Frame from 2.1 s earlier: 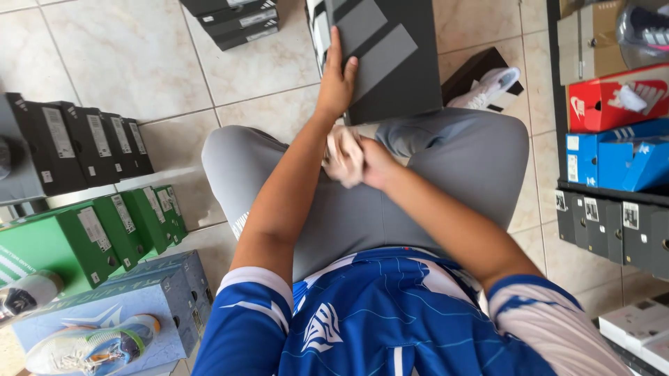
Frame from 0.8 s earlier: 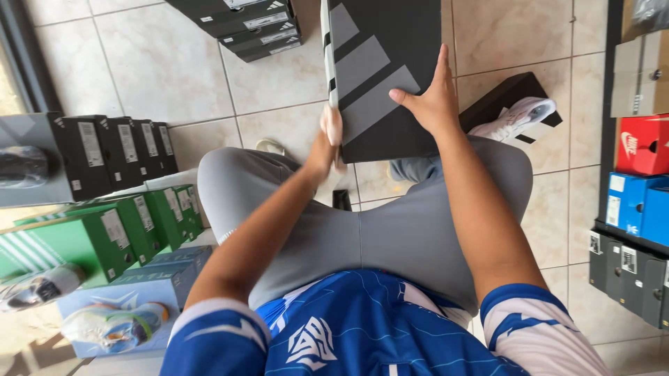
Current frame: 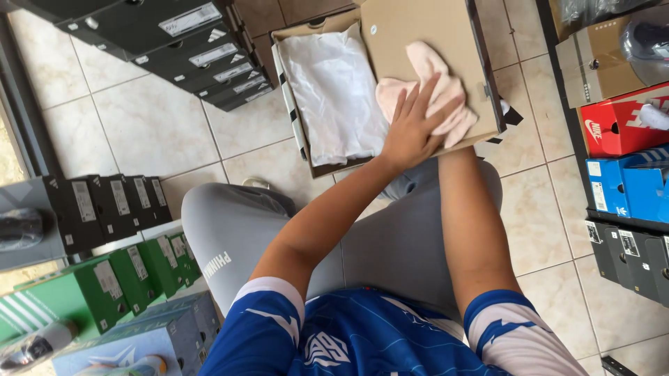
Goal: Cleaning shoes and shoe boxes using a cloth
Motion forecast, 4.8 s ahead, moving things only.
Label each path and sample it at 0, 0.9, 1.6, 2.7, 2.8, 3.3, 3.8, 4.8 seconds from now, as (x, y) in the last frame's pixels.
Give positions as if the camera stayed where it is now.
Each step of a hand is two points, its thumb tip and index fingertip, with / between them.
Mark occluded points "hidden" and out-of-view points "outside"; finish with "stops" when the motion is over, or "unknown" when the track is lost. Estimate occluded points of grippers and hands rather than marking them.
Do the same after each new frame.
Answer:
pale pink cloth: (431, 94) (401, 12) (249, 157) (262, 143) (272, 151) (279, 146) stops
black shoe box with grey stripes: (382, 84) (386, 68) (330, 94) (340, 108) (339, 109) (335, 99) (325, 101) (352, 103)
left hand: (445, 124)/(458, 91) (425, 26)/outside (237, 134)/(239, 144) (253, 120)/(249, 117) (271, 126)/(271, 127) (277, 126)/(250, 106) (279, 123)/(264, 109) (278, 124)/(287, 110)
right hand: (462, 54)/(439, 53) (454, 66)/(447, 45) (353, 115)/(362, 80) (388, 94)/(418, 91) (392, 93)/(410, 92) (389, 107)/(400, 110) (408, 108)/(440, 98) (411, 102)/(402, 106)

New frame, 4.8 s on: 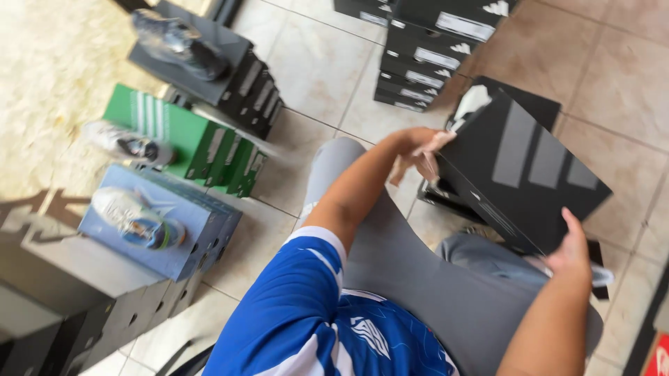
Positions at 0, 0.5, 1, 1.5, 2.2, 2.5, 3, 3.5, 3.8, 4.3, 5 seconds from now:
pale pink cloth: (421, 158) (408, 169) (218, 129) outside outside outside outside outside outside outside outside
black shoe box with grey stripes: (517, 172) (517, 161) outside outside outside outside outside outside outside outside outside
left hand: (442, 140)/(450, 136) (444, 148)/(437, 138) (249, 54)/(271, 75) outside outside outside outside outside outside outside outside
right hand: (568, 209)/(552, 205) (563, 209)/(557, 215) (530, 138)/(517, 142) outside outside outside outside outside outside outside outside

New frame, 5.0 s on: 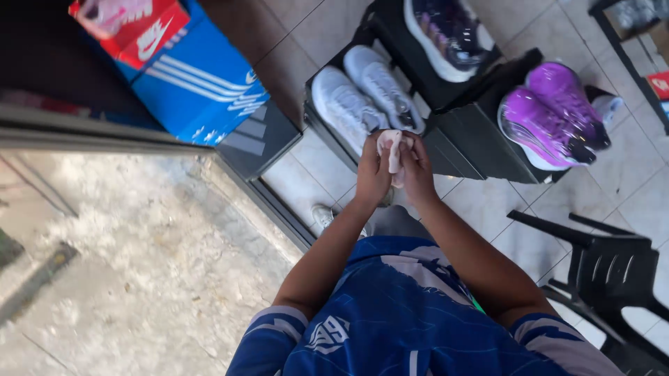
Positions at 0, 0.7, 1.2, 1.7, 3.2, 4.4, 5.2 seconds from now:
pale pink cloth: (392, 151) (607, 179) outside outside (552, 139) (606, 145) (524, 106)
black shoe box with white stripes: (558, 131) (558, 131) (558, 131) (558, 131) (558, 131) (558, 131) (536, 132)
left hand: (385, 144)/(390, 134) (590, 174)/(590, 170) outside outside (559, 141)/(544, 140) (567, 154)/(554, 150) (534, 156)/(516, 156)
right hand: (403, 144)/(399, 135) (638, 180)/(644, 171) outside outside (604, 219)/(605, 221) (601, 150)/(612, 143) (512, 121)/(513, 108)

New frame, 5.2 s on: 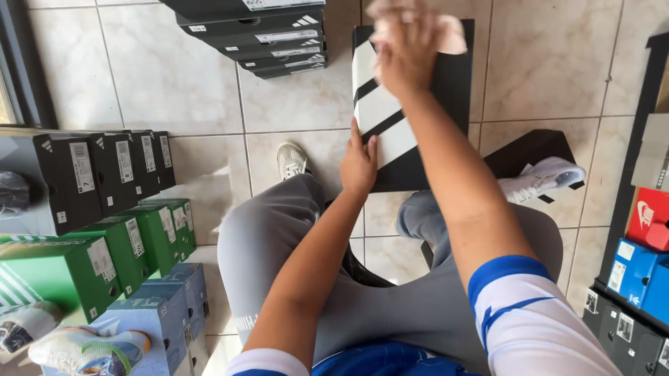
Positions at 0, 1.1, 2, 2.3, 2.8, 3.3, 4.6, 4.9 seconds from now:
pale pink cloth: (418, 26) (460, 38) (479, 72) (463, 154) (383, 188) (373, 209) (352, 122) (360, 183)
black shoe box with white stripes: (411, 107) (413, 105) (414, 105) (411, 115) (407, 126) (407, 107) (417, 105) (412, 116)
left hand: (374, 138)/(351, 119) (369, 134)/(357, 115) (368, 131)/(357, 113) (368, 129)/(357, 110) (365, 134)/(354, 114) (365, 134)/(351, 117) (353, 131)/(361, 135) (358, 162)/(356, 177)
right hand: (383, 42)/(396, 7) (428, 68)/(431, 37) (468, 73)/(459, 70) (454, 147)/(456, 148) (382, 173)/(385, 176) (367, 205)/(372, 193) (431, 161)/(483, 123) (442, 158)/(478, 129)

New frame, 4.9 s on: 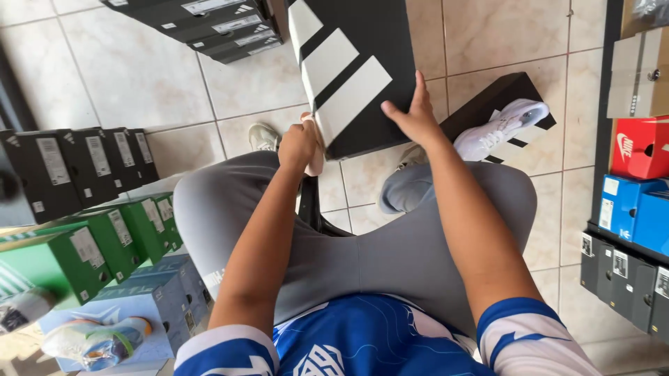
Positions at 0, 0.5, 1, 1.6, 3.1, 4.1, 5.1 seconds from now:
pale pink cloth: (314, 146) (490, 85) (491, 56) (437, 28) (467, 88) (322, 150) (314, 183)
black shoe box with white stripes: (353, 73) (418, 75) (434, 64) (432, 61) (424, 62) (364, 82) (372, 95)
left hand: (306, 124)/(311, 142) (490, 115)/(497, 86) (514, 69)/(498, 47) (444, 49)/(447, 21) (482, 86)/(480, 66) (334, 122)/(328, 130) (322, 145)/(313, 161)
right hand: (386, 109)/(418, 76) (511, 133)/(515, 77) (535, 142)/(530, 84) (535, 145)/(525, 90) (529, 140)/(519, 91) (398, 115)/(425, 86) (419, 87)/(448, 44)

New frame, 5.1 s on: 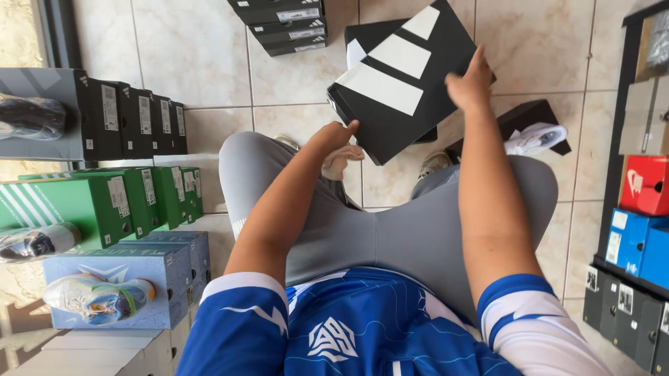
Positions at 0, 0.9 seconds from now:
pale pink cloth: (341, 160) (322, 136)
black shoe box with white stripes: (410, 81) (404, 97)
left hand: (355, 124)/(343, 140) (341, 96)/(330, 95)
right hand: (453, 79)/(485, 43) (461, 70)/(463, 89)

